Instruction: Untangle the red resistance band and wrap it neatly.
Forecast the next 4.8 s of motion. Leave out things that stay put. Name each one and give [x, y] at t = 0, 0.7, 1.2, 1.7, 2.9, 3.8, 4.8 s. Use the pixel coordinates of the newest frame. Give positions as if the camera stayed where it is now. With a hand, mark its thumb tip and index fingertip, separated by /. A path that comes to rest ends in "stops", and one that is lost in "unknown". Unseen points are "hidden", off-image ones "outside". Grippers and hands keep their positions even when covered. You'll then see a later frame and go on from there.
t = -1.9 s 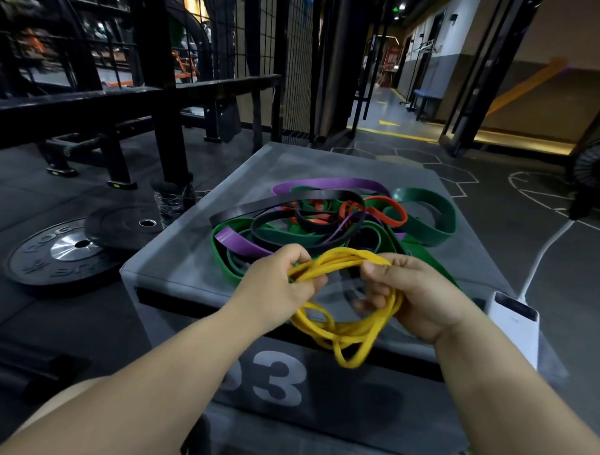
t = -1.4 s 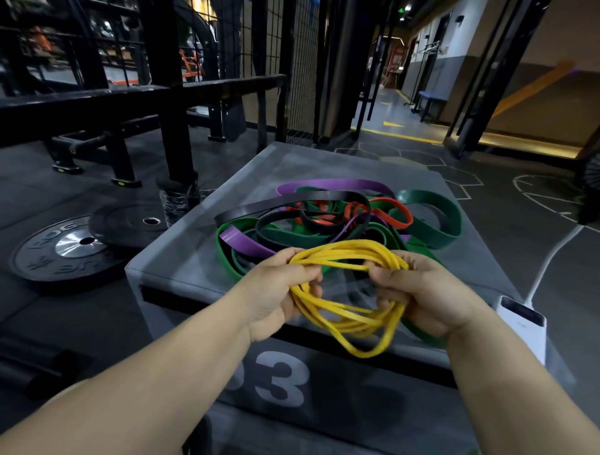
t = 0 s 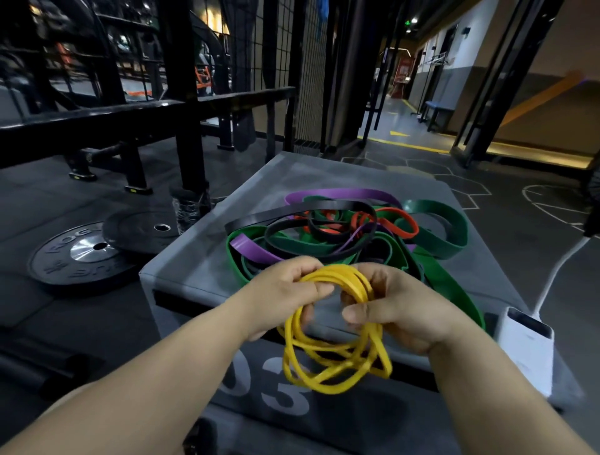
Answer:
yellow resistance band: [335, 328] [47, 259] hidden hidden hidden hidden hidden
left hand: [335, 285]/[333, 290] outside/[6, 242] unknown
right hand: [342, 320]/[333, 294] [58, 182]/[58, 222] unknown

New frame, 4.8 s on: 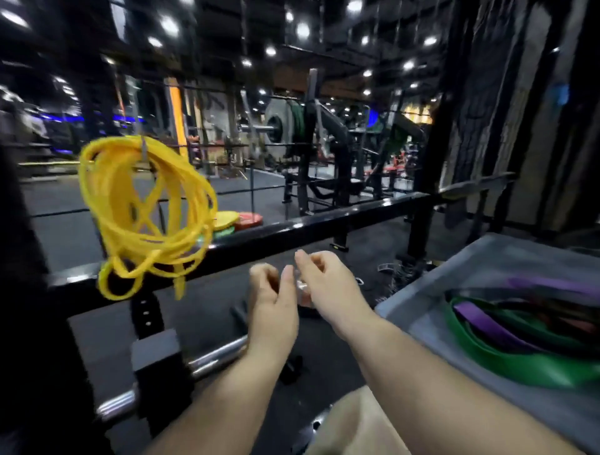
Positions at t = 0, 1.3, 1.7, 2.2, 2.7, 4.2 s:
red resistance band: [562, 317] [562, 317] outside outside outside outside
black resistance band: [539, 321] [539, 321] [529, 301] [522, 296] [520, 292] [557, 306]
left hand: [284, 264]/[280, 275] outside/[590, 318] [566, 309]/[545, 305] [526, 288]/[521, 270] [537, 301]/[553, 290] outside
right hand: [295, 249]/[297, 263] outside outside outside outside outside

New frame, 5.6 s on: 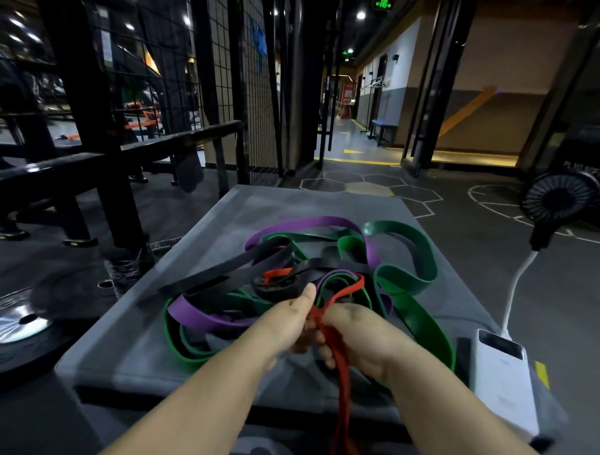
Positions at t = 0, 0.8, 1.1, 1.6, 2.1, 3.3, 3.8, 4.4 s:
red resistance band: [330, 324] [338, 333] [341, 353] [318, 350] [297, 348] [288, 337] [314, 350] [367, 364]
black resistance band: [258, 272] [258, 272] [258, 272] [258, 272] [258, 272] [258, 272] [258, 272] [264, 287]
left hand: [320, 277]/[322, 318] [383, 319]/[390, 346] [350, 320]/[346, 340] [299, 283]/[318, 292] [342, 272]/[351, 294] [315, 301]/[319, 309] [335, 336]/[340, 337] [320, 301]/[312, 299]
right hand: [317, 318]/[309, 329] [343, 265]/[314, 294] [331, 286]/[324, 289] [303, 321]/[292, 322] [332, 265]/[320, 295] [312, 274]/[309, 315] [322, 281]/[323, 298] [332, 275]/[343, 310]

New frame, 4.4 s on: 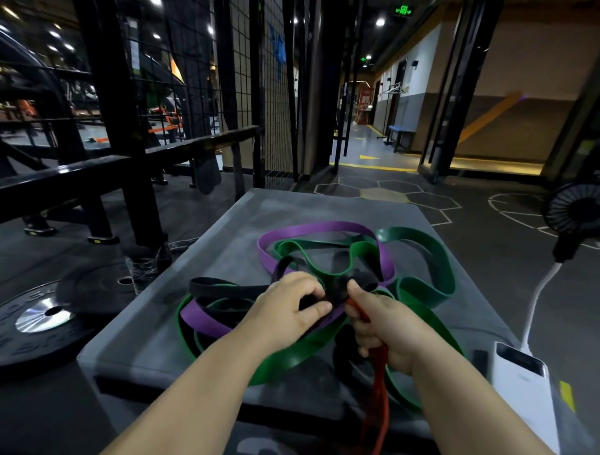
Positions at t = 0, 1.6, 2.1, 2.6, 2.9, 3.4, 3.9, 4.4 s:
red resistance band: [378, 371] [339, 375] [364, 363] [389, 376] [322, 423] [321, 399] [293, 402] [308, 412]
black resistance band: [277, 289] [243, 313] stops
left hand: [331, 304]/[324, 303] [322, 325]/[330, 340] [327, 366]/[316, 348] [312, 335]/[306, 331] [325, 364]/[326, 350] [280, 359]/[276, 334] [296, 313]/[315, 313] [314, 313]/[324, 321]
right hand: [344, 279]/[354, 315] [339, 286]/[348, 327] [475, 211]/[467, 244] [437, 246]/[423, 234] [305, 305]/[292, 322] [294, 313]/[300, 348] [338, 281]/[286, 373] [314, 291]/[305, 355]

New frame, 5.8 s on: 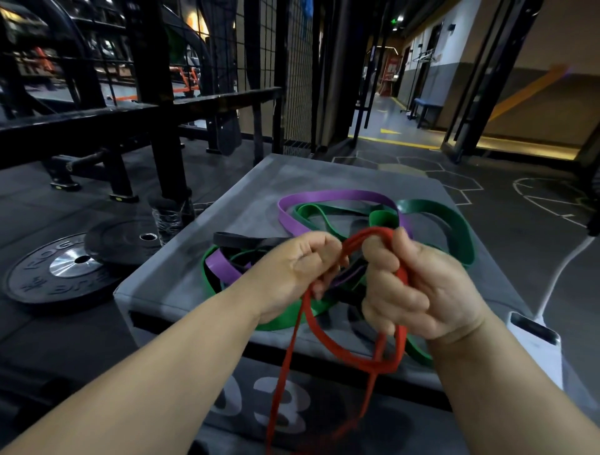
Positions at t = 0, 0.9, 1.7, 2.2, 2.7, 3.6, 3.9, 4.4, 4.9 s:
red resistance band: [352, 319] [423, 285] [357, 307] [343, 309] [353, 324] [330, 352] [350, 339] [329, 338] [376, 311]
left hand: [343, 242]/[348, 264] [353, 316]/[346, 326] [354, 270]/[354, 267] [334, 295]/[331, 248] [322, 279]/[327, 272] [348, 255]/[332, 251] [364, 254]/[365, 269] [353, 275]/[339, 284] [362, 283]/[363, 295]
right hand: [376, 230]/[373, 265] [549, 167]/[528, 158] [357, 229]/[344, 219] [335, 245]/[331, 258] [320, 275]/[330, 287] [333, 281]/[342, 315] [367, 246]/[367, 288] [346, 262]/[345, 291] [397, 238]/[352, 225]

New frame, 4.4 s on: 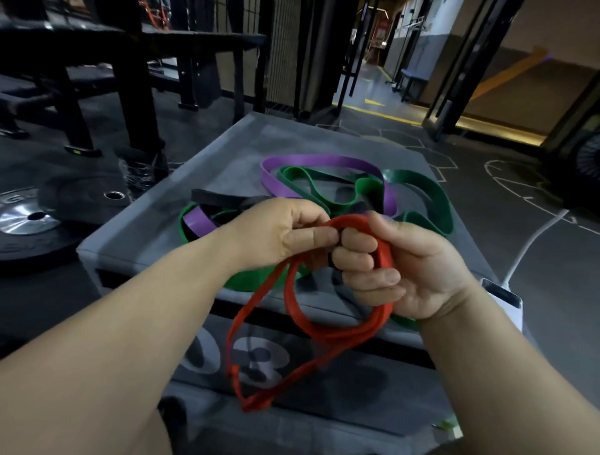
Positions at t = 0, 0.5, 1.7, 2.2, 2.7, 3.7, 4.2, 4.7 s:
red resistance band: [323, 296] [373, 270] [416, 242] [410, 257] [375, 258] [358, 266] [348, 277] [345, 280]
left hand: [350, 233]/[334, 244] [358, 243]/[356, 256] [340, 278]/[335, 280] [345, 276]/[368, 266] [366, 248]/[361, 254] [347, 271]/[345, 239] [328, 195]/[332, 198] [341, 205]/[330, 205]
right hand: [348, 217]/[346, 247] [409, 191]/[356, 178] outside [472, 154]/[468, 149] [391, 174]/[378, 171] [381, 180]/[368, 200] [353, 231]/[333, 238] [361, 242]/[350, 273]

